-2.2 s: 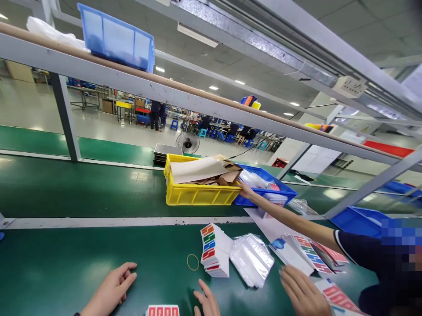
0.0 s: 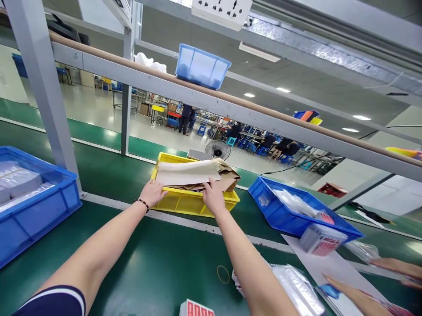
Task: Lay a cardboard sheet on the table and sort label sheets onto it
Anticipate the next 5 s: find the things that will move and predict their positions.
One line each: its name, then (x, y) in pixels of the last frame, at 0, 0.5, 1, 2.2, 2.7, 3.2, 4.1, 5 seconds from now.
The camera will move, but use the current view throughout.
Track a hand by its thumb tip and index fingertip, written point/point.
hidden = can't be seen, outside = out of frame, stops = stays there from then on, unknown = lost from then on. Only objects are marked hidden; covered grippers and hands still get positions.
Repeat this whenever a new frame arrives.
pale cardboard sheet: (188, 173) (188, 167) (173, 248) (179, 238) (178, 233) stops
yellow plastic bin with brown paper: (194, 189) (194, 186) (195, 187) (193, 186) (192, 186) (189, 184) (190, 181) (183, 185)
left hand: (168, 191)/(161, 189) (172, 191)/(163, 188) (167, 193)/(162, 188) (178, 187)/(166, 183) (174, 188)/(163, 184) (174, 186)/(162, 184) (165, 180)/(157, 178) (152, 186)/(147, 183)
right hand: (206, 190)/(203, 183) (208, 172)/(207, 170) (232, 272)/(212, 255) (228, 257)/(215, 247) (200, 253)/(191, 243) (193, 263)/(189, 241) (231, 192)/(226, 193) (223, 199)/(220, 199)

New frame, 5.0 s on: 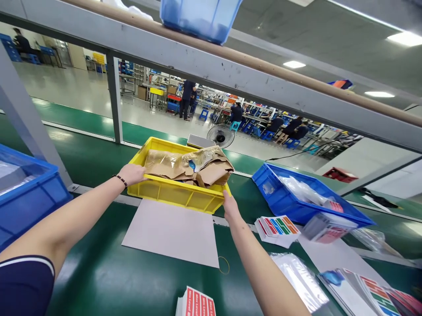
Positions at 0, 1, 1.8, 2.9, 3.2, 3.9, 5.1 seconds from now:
yellow plastic bin with brown paper: (180, 176) (179, 184) (178, 183) (173, 189) stops
left hand: (147, 177)/(142, 174) (142, 220)/(134, 213) (134, 223)/(139, 215) (137, 224)/(135, 215) (137, 223)/(135, 216) (139, 219)/(136, 214) (132, 217)/(134, 213)
right hand: (225, 190)/(221, 188) (218, 190)/(237, 190) (212, 191)/(222, 188) (220, 238)/(229, 227) (222, 258)/(227, 247) (216, 258)/(218, 250) (216, 259)/(218, 250)

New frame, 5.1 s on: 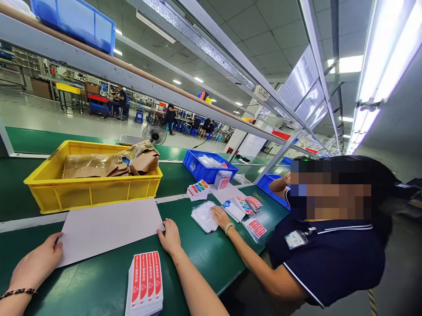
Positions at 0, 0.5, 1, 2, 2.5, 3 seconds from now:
pale cardboard sheet: (111, 229) (115, 227) (116, 228) (121, 229) (119, 228) (116, 230)
left hand: (55, 239)/(58, 236) (57, 242)/(58, 234) (55, 245)/(56, 237) (55, 247)/(61, 244) (62, 240)/(58, 248) (59, 245)/(59, 250)
right hand: (160, 231)/(162, 224) (160, 232)/(162, 225) (158, 233)/(159, 225) (162, 230)/(161, 227) (156, 217)/(159, 224) (197, 211)/(196, 215)

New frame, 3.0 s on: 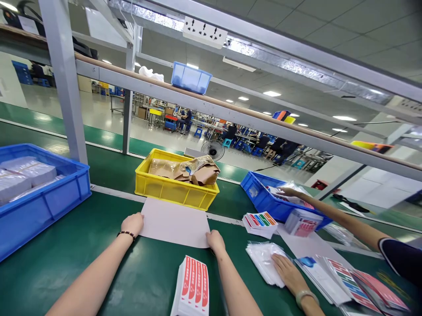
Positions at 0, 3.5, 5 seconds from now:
left hand: (142, 216)/(140, 220) (136, 166)/(134, 166) unknown
right hand: (257, 245)/(255, 249) (211, 199)/(216, 194) unknown

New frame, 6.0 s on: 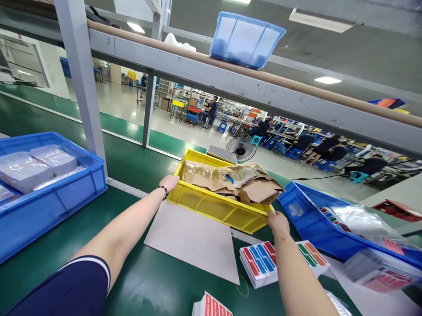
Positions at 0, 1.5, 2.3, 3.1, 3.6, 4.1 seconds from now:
stack of red label sheets: (212, 307) outside (187, 313) outside outside outside
left hand: (180, 177)/(177, 182) outside/(182, 269) outside/(190, 298) outside/(214, 310) unknown
right hand: (270, 210)/(271, 212) outside/(211, 314) outside/(208, 301) outside/(202, 306) outside outside

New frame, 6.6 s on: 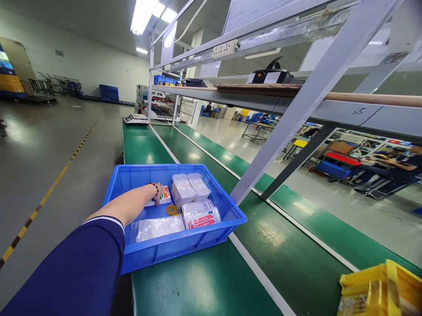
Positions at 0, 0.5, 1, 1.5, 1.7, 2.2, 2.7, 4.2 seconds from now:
stack of multicolor label sheets with white backs: (160, 196) (159, 185) outside hidden hidden outside hidden outside
left hand: (158, 207)/(163, 189) (160, 199)/(166, 177) outside unknown

